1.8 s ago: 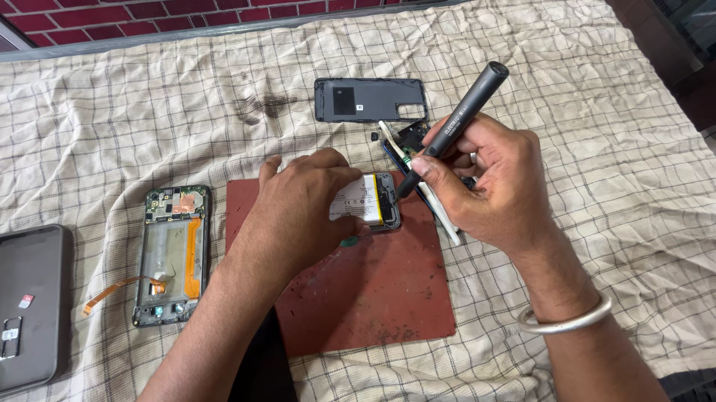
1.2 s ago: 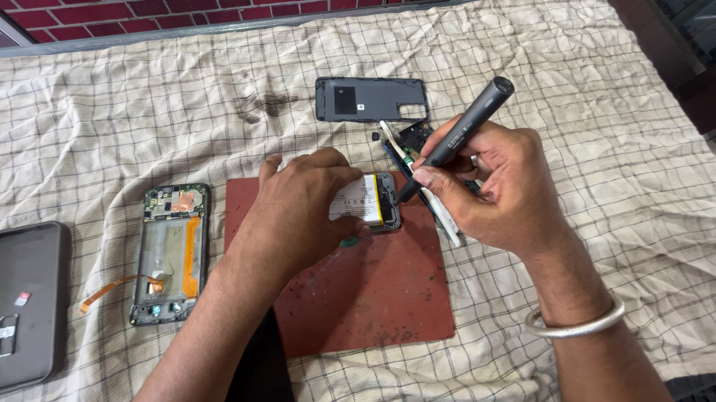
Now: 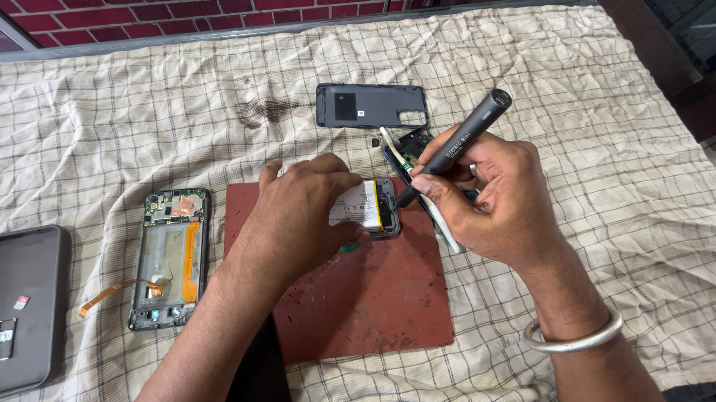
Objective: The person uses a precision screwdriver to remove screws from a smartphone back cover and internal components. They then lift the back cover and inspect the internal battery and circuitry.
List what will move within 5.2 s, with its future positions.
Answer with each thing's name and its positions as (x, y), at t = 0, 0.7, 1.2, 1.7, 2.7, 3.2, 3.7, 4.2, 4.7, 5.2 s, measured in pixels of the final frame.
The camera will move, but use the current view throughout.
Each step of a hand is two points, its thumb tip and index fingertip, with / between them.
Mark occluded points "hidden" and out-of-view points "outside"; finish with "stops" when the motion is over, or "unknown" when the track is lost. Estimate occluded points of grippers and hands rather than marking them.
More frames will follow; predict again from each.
grey electric precision screwdriver: (452, 148) (451, 147) (453, 148) (457, 146) (441, 160) (434, 174) (437, 176) stops
right hand: (421, 179)/(422, 170) (419, 178)/(422, 166) (419, 179)/(422, 166) (427, 175)/(427, 162) (411, 188)/(415, 180) (407, 208)/(405, 196) (407, 208)/(410, 197) stops

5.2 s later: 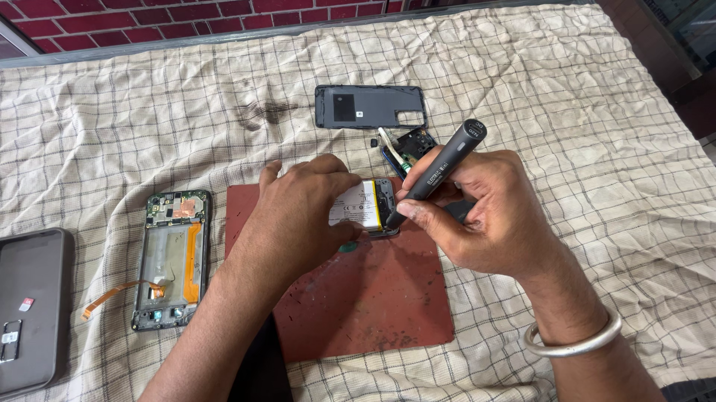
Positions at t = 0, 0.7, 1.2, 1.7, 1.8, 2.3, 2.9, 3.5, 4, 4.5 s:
grey electric precision screwdriver: (436, 174) (438, 173) (438, 174) (449, 161) (443, 163) (445, 160) (441, 160) (446, 174) stops
right hand: (406, 203)/(409, 196) (408, 202)/(412, 198) (409, 202)/(412, 193) (421, 189)/(423, 181) (420, 191)/(421, 182) (418, 189)/(421, 179) (417, 193)/(418, 181) (417, 204)/(419, 199) (417, 202)/(421, 194) (417, 200)/(420, 193)

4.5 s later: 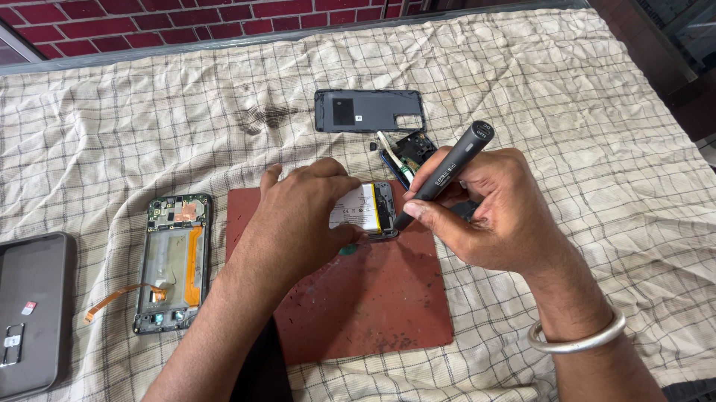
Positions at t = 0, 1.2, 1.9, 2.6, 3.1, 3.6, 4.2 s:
grey electric precision screwdriver: (444, 175) (449, 169) (489, 139) (501, 118) (466, 130) (473, 129) (466, 135)
left hand: (353, 242)/(356, 193) (353, 243)/(359, 196) (390, 223)/(386, 217) (352, 114)/(354, 126) (361, 110)/(365, 109) (378, 230)/(383, 234) (366, 238)/(364, 245)
right hand: (414, 204)/(417, 197) (421, 196)/(422, 189) (445, 167)/(456, 151) (460, 135)/(470, 124) (441, 128)/(446, 113) (450, 125)/(451, 116) (443, 133)/(444, 122)

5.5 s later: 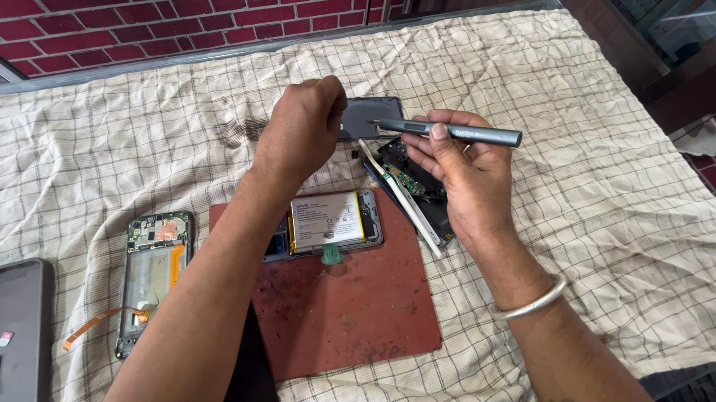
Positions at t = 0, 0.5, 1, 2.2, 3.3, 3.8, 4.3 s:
left hand: (335, 108)/(336, 110) (353, 157)/(350, 170) (351, 191)/(356, 196) (375, 219)/(370, 221) (330, 111)/(329, 114) (340, 114)/(332, 120) (353, 204)/(360, 205)

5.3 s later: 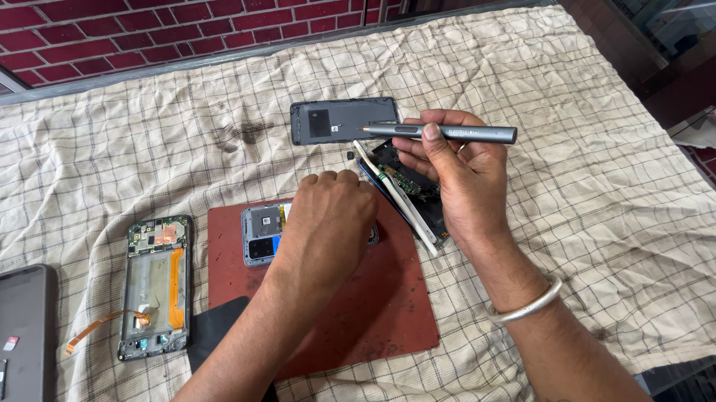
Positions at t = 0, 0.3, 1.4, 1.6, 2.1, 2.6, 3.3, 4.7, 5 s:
grey electric precision screwdriver: (440, 132) (441, 130) (450, 128) stops
left hand: (353, 218)/(352, 212) (350, 215)/(346, 212) (335, 140)/(327, 145) (340, 112)/(331, 118) (331, 115)/(321, 118) (325, 128)/(329, 134) (342, 188)/(344, 194) (342, 199)/(338, 193) (342, 191)/(339, 188)
right hand: (429, 127)/(423, 118) (430, 126)/(424, 117) (443, 123)/(435, 113) (445, 120)/(439, 110) (450, 118)/(441, 108) (446, 121)/(440, 108) stops

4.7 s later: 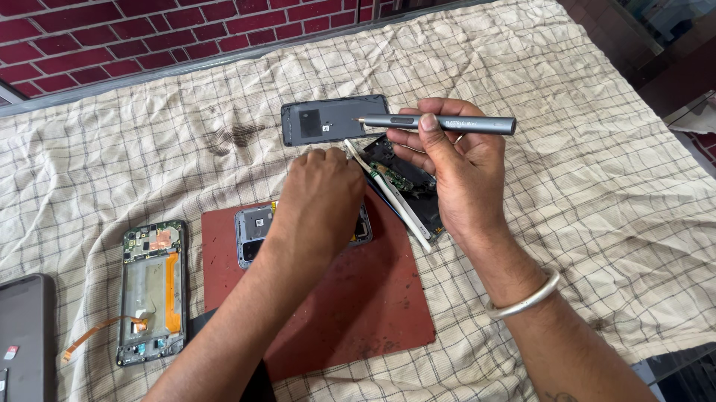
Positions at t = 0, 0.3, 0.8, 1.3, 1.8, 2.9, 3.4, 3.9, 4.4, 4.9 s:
grey electric precision screwdriver: (436, 123) (439, 121) (453, 118) (452, 117) (447, 118) (432, 127) (396, 153) (372, 164) (347, 190) (347, 189)
left hand: (334, 199)/(330, 193) (334, 190)/(331, 188) (318, 122)/(313, 121) (312, 109)/(317, 109) (307, 102)/(302, 108) (318, 203)/(307, 168) (304, 178)/(305, 165) (275, 202)/(271, 191) (262, 278)/(265, 256) (262, 273)/(255, 279)
right hand: (427, 118)/(420, 107) (431, 117)/(422, 105) (445, 110)/(437, 99) (444, 111)/(436, 99) (438, 113)/(431, 101) (423, 122)/(416, 110) (387, 152)/(381, 144) (363, 168)/(358, 161) (330, 199)/(332, 191) (332, 195)/(335, 188)

